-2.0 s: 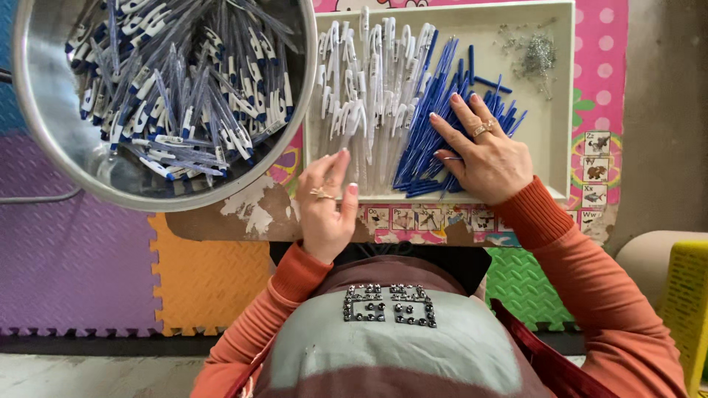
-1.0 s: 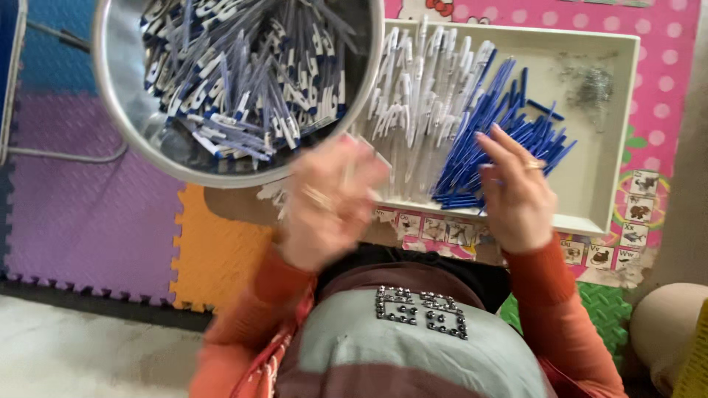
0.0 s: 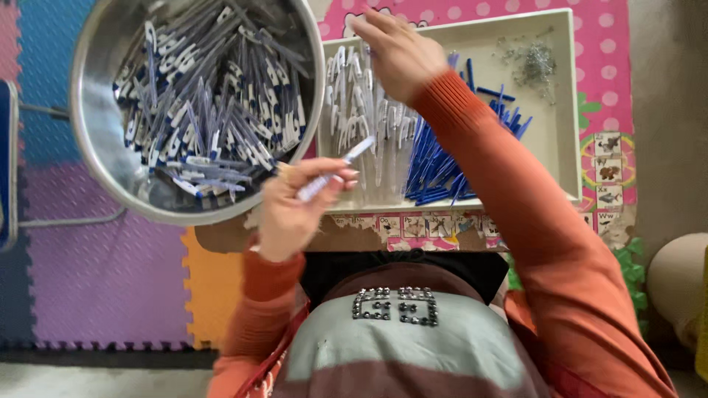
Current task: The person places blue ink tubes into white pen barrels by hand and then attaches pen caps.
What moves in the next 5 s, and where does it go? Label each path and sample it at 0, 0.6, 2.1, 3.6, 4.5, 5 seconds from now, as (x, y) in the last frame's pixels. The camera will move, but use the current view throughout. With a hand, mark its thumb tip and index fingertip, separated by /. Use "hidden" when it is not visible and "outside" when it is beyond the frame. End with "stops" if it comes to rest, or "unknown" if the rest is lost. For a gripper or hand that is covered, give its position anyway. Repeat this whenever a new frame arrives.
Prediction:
clear pen with white clip: (335, 169) (389, 153) (418, 178) (427, 159) (431, 173) (452, 135)
thin blue ink tube: hidden hidden hidden (494, 149) (555, 71) (587, 29)
left hand: (337, 185)/(342, 169) (376, 190)/(374, 163) (391, 193)/(405, 171) (425, 179)/(423, 174) (426, 187)/(426, 184) (417, 173)/(433, 135)
right hand: (382, 54)/(355, 24) (432, 151)/(429, 153) (448, 168)/(437, 153) (483, 139)/(474, 142) (440, 190)/(445, 185) (561, 41)/(567, 52)

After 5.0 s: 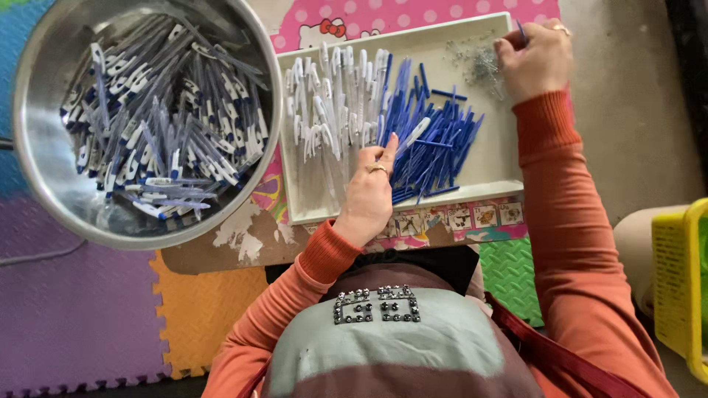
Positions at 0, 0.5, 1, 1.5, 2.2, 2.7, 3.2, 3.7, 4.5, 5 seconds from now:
clear pen with white clip: hidden hidden hidden hidden hidden hidden (202, 173) (215, 175) (364, 182) (367, 191)
pile of blue ink tubes: (429, 142) (429, 142) (414, 138) (415, 137) (421, 143) (427, 137) stops
left hand: (381, 177)/(392, 139) (405, 177)/(408, 147) (322, 182)/(316, 156) (340, 183)/(339, 157) (391, 192)/(394, 179) (309, 222)/(316, 215) (153, 160)/(151, 149) (209, 170)/(211, 167) (356, 196)/(358, 166) (359, 203)/(360, 176)
right hand: (500, 45)/(507, 54) (444, 174)/(442, 162) (379, 176)/(375, 152) (394, 180)/(387, 156) (400, 102)/(391, 86) (453, 138)/(438, 129) (414, 192)/(411, 187) (401, 196)/(401, 175) (384, 191)/(378, 180) (373, 197)/(373, 190)

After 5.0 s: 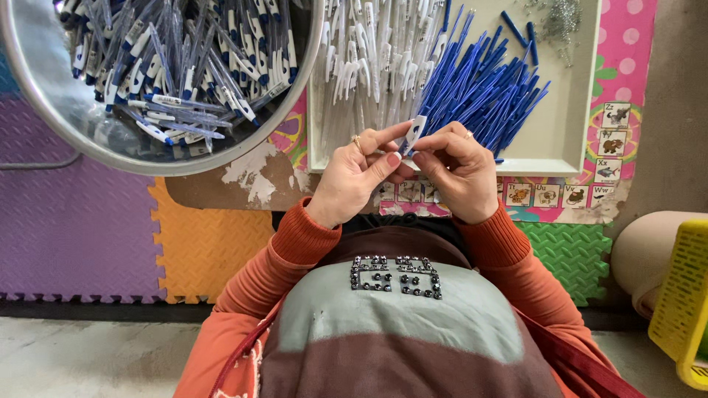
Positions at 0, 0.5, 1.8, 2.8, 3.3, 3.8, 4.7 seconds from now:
clear pen with white clip: (408, 144) (407, 143) (402, 156) (448, 125) (438, 124) (424, 139) (368, 89)
thin blue ink tube: hidden hidden (501, 139) (483, 142) (500, 133) outside (532, 87)
left hand: (398, 156)/(404, 125) (400, 160)/(403, 126) (387, 162)/(408, 145) (462, 122)/(438, 125) (425, 126)/(444, 123) (403, 157)/(419, 134) (379, 96)/(374, 67)
right hand: (414, 152)/(415, 143) (415, 149)/(413, 143) (480, 121)/(467, 118) (475, 115)/(457, 123) (472, 117)/(461, 114) outside (527, 60)/(494, 66)

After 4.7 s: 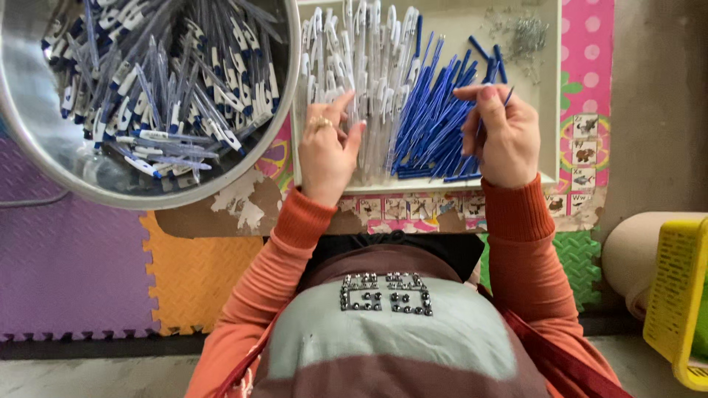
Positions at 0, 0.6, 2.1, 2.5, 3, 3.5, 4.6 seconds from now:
clear pen with white clip: hidden hidden hidden (199, 132) (220, 129) (345, 112) (388, 164)
thin blue ink tube: (498, 108) (513, 108) (534, 45) (506, 75) (477, 150) hidden hidden
left hand: (359, 122)/(351, 96) (442, 190)/(444, 172) (354, 206)/(356, 203) (181, 158)/(189, 160) (212, 119)/(220, 109) (312, 140)/(326, 123) (370, 183)/(379, 157)
right hand: (490, 84)/(462, 90) (508, 85)/(478, 88) (505, 45)/(503, 61) (483, 77)/(481, 69) (452, 147)/(447, 146) (417, 162)/(407, 159) (396, 173)/(397, 166)

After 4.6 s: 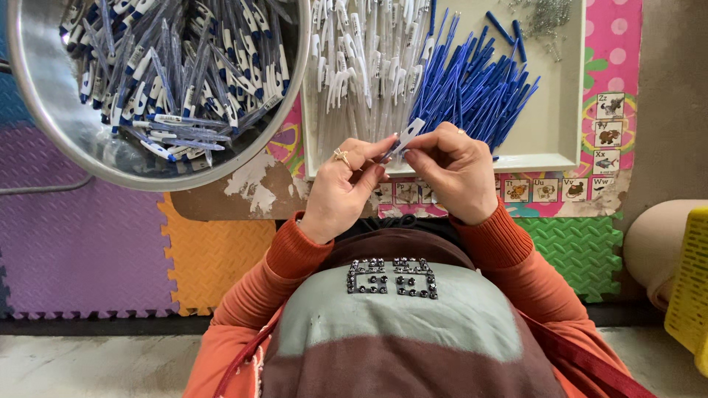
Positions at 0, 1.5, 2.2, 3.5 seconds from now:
clear pen with white clip: (399, 144) (419, 145) (440, 120) (391, 136)
left hand: (381, 163)/(390, 136) (384, 165)/(410, 150) (420, 131)/(437, 125) (357, 142)/(368, 131)
right hand: (408, 153)/(408, 146) (466, 114)/(454, 114) (477, 106)/(461, 106) (475, 91)/(470, 81)

